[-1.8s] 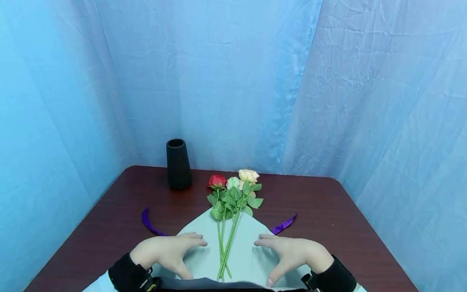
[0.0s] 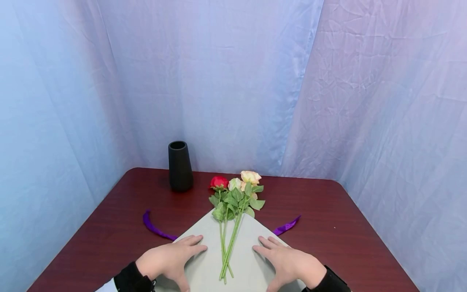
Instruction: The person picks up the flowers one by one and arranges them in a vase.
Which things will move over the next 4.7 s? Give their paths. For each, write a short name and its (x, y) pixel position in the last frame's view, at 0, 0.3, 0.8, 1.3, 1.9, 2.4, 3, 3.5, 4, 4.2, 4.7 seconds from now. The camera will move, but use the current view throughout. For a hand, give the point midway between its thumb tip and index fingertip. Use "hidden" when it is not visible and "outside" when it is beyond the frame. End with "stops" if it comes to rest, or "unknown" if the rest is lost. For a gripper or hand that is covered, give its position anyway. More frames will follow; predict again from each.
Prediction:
pale green wrapping paper: (236, 267) (234, 268) (233, 268) (231, 267) (232, 260) stops
left hand: (202, 268) (202, 266) (203, 264) (203, 262) (208, 252) (209, 248) (209, 248) (206, 248) (200, 229) (195, 219) (180, 195)
right hand: (259, 266) (258, 266) (259, 266) (258, 264) (257, 255) (258, 252) (259, 253) (254, 246) (243, 232) (241, 227) (241, 216)

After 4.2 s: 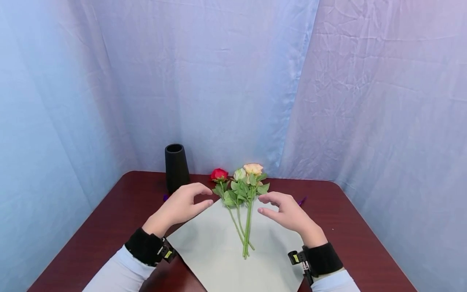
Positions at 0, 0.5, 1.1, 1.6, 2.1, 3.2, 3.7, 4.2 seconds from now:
left hand: (214, 198) (196, 176) (177, 165) (174, 163) (174, 159) stops
right hand: (261, 205) (261, 193) (256, 190) (242, 194) (227, 199) (215, 198) (217, 199) unknown

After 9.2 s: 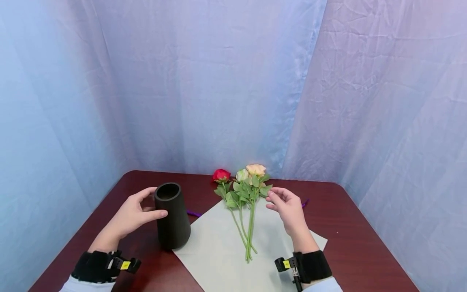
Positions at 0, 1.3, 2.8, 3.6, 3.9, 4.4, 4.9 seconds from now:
right hand: (270, 191) (264, 198) (259, 193) (255, 195) (255, 194) (255, 192) (255, 186)

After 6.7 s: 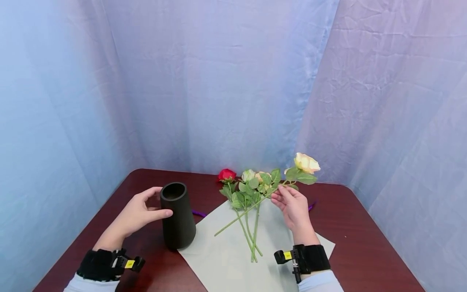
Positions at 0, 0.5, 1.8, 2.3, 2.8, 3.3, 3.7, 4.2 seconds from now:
large cream-peach rose: (279, 187) (282, 185) (282, 174) (280, 164) (280, 157) (278, 155) (273, 154) hidden
right hand: (279, 187) (283, 184) (282, 175) (282, 164) (282, 157) (280, 155) (275, 154) unknown

